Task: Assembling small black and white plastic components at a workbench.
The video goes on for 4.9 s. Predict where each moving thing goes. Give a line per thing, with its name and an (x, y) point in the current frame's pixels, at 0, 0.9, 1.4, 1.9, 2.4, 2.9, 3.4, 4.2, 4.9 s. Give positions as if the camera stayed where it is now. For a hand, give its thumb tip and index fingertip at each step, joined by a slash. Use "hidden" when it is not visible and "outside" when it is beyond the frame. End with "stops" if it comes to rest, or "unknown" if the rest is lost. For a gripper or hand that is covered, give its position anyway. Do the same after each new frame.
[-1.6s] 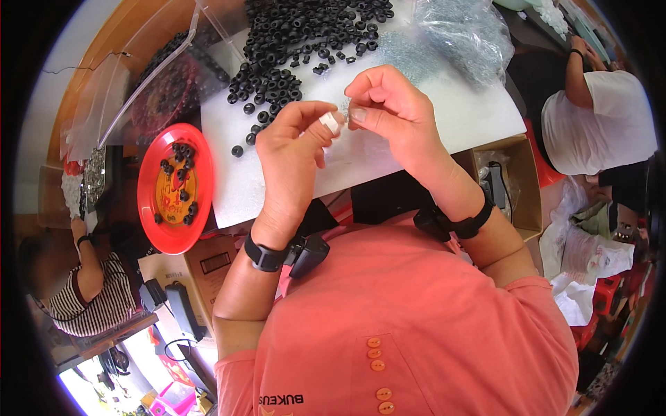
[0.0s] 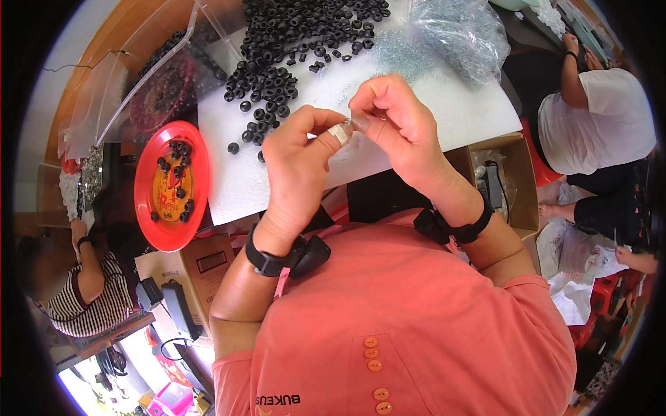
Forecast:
small metal spring: (349, 122) (345, 125) (342, 123) (357, 100) (353, 102) (349, 104) (340, 118) (326, 140) hidden
round black plastic housing: (262, 157) (262, 157) (262, 157) (262, 157) (262, 157) (262, 157) (262, 157) (266, 152) (296, 151)
left hand: (339, 132)/(341, 125) (331, 121)/(338, 133) (339, 130)/(339, 117) (327, 121)/(330, 118) (336, 123)/(335, 112) (327, 126)/(328, 126) (317, 159)/(330, 167) (265, 160)/(260, 146) (297, 162)/(294, 146)
right hand: (358, 118)/(359, 104) (358, 121)/(356, 106) (358, 117)/(358, 99) (366, 100)/(366, 84) (347, 110)/(342, 98) (358, 111)/(349, 94) (340, 160)/(335, 152) (338, 141)/(335, 137) (304, 143)/(298, 139)

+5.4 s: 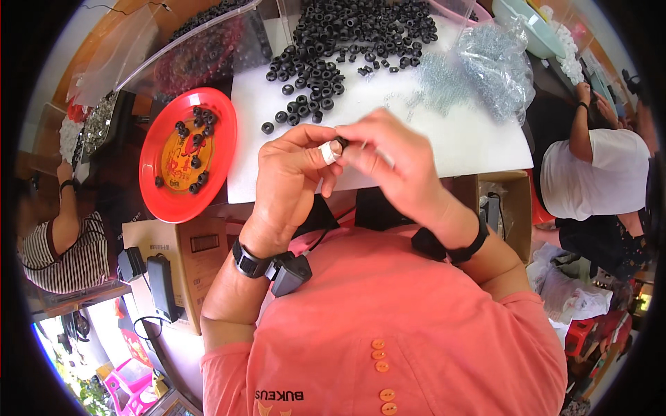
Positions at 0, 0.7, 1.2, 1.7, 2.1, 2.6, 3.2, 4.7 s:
round black plastic housing: (340, 142) (341, 150) (339, 156) (330, 154) (323, 119) (331, 125) (330, 132) (334, 130)
small black plastic plunger: hidden hidden hidden hidden hidden (340, 82) (342, 83) (359, 118)
left hand: (331, 143)/(338, 134) (334, 150)/(341, 139) (329, 157)/(339, 145) (324, 158)/(332, 144) (318, 123)/(324, 111) (329, 132)/(330, 120) (326, 138)/(329, 126) (329, 133)/(338, 120)
right hand: (350, 157)/(345, 138) (361, 170)/(350, 146) (359, 163)/(357, 150) (344, 88)/(332, 67) (315, 94)/(302, 77) (348, 67)/(337, 60) (346, 75)/(339, 72) (369, 122)/(366, 115)

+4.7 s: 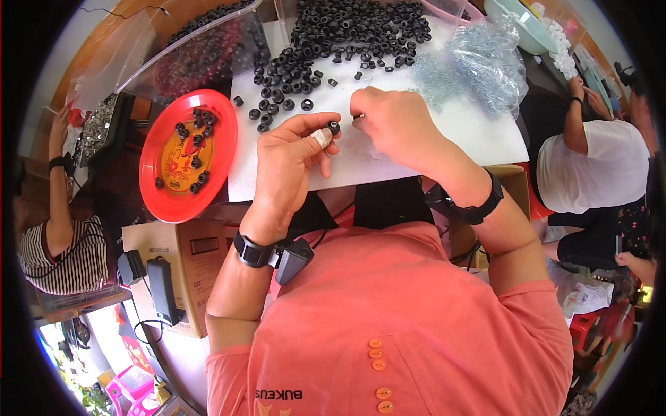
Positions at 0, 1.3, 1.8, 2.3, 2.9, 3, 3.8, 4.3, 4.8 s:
round black plastic housing: (333, 128) (334, 131) (339, 139) (337, 137) (335, 135) (335, 138) (250, 132) (207, 132) hidden
small black plastic plunger: (357, 116) (337, 123) (342, 133) (339, 130) (338, 133) (339, 135) hidden hidden hidden
left hand: (328, 131)/(336, 119) (331, 135)/(333, 126) (340, 142)/(338, 132) (333, 137)/(334, 129) (330, 139)/(333, 130) (329, 137)/(332, 128) (334, 142)/(341, 147) (214, 137)/(207, 124) (298, 108)/(302, 99)
right hand: (367, 120)/(364, 114) (345, 124)/(344, 118) (350, 136)/(351, 127) (349, 127)/(347, 125) (351, 136)/(347, 129) (344, 147)/(345, 134) (327, 149)/(342, 139) (373, 123)/(375, 119) (376, 126)/(379, 122)

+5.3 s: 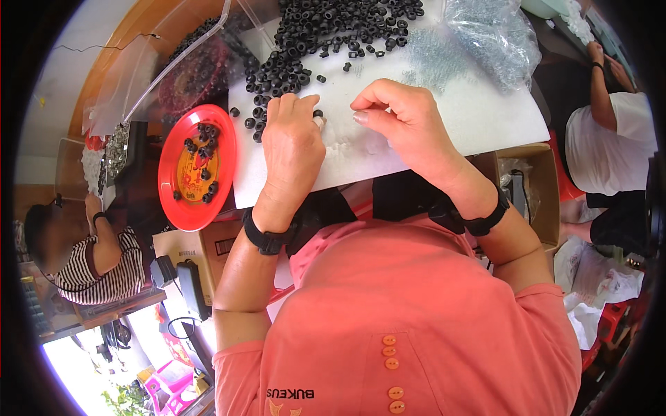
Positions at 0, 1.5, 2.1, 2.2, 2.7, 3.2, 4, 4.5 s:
round black plastic housing: (317, 114) (310, 133) (315, 129) (314, 129) (305, 126) (299, 126) (317, 126) (315, 128)
left hand: (311, 121)/(317, 107) (302, 136)/(312, 124) (309, 134)/(317, 120) (309, 134)/(316, 119) (295, 131)/(307, 116) (292, 133)/(303, 116) (310, 130)/(318, 118) (310, 130)/(317, 121)
right hand: (362, 115)/(363, 110) (357, 99)/(345, 91) (351, 110)/(349, 103) (353, 111)/(352, 105) (353, 109)/(350, 103) (352, 107)/(351, 100) (326, 114)/(323, 107) (324, 120)/(315, 113)

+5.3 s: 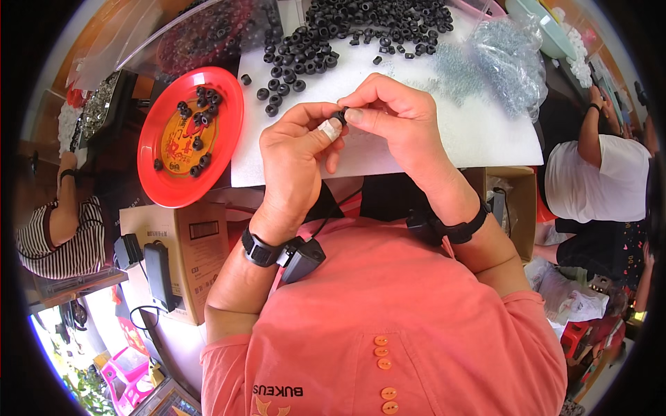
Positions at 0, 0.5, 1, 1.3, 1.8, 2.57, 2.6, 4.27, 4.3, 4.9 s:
left hand: (336, 120)/(338, 110) (336, 119)/(336, 109) (336, 120)/(336, 110) (330, 118)/(330, 109) (330, 115)/(334, 107) (270, 133)/(276, 136) (240, 129)/(244, 130) (402, 48)/(431, 39) (398, 48)/(427, 40) (363, 102)/(379, 61)
right hand: (351, 113)/(346, 107) (354, 114)/(354, 109) (352, 120)/(353, 112) (350, 116)/(350, 113) (339, 128)/(350, 119) (361, 134)/(375, 122) (378, 121)/(391, 110) (399, 98)/(402, 97) stops

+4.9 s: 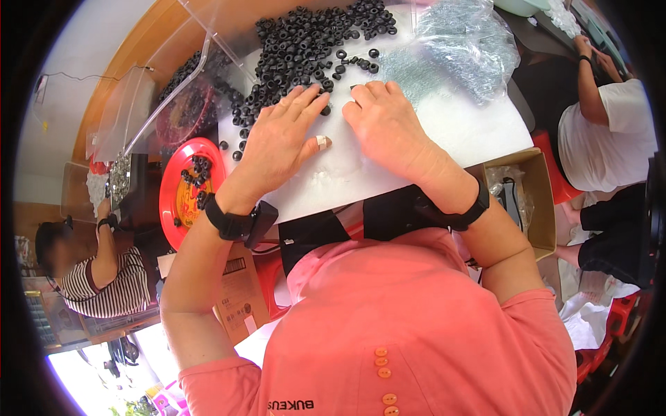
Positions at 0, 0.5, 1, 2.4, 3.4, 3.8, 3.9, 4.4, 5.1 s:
round black plastic housing: hidden hidden hidden (279, 152) (286, 184) (288, 186) (288, 187) (282, 184) (277, 206)
left hand: (323, 138)/(326, 95) (296, 175)/(305, 143) (302, 145)/(308, 131) (273, 156)/(280, 144) (277, 194)/(283, 179) (283, 194)/(283, 186) (283, 195)/(283, 187) (282, 194)/(281, 182) (277, 211)/(270, 199)
right hand: (356, 121)/(358, 117) (357, 117)/(354, 111) (362, 126)/(353, 120) (345, 115)/(340, 111) (328, 126)/(319, 123) (320, 128)/(316, 125) (318, 127)/(315, 124) (320, 131)/(315, 126) (318, 140)/(311, 137)

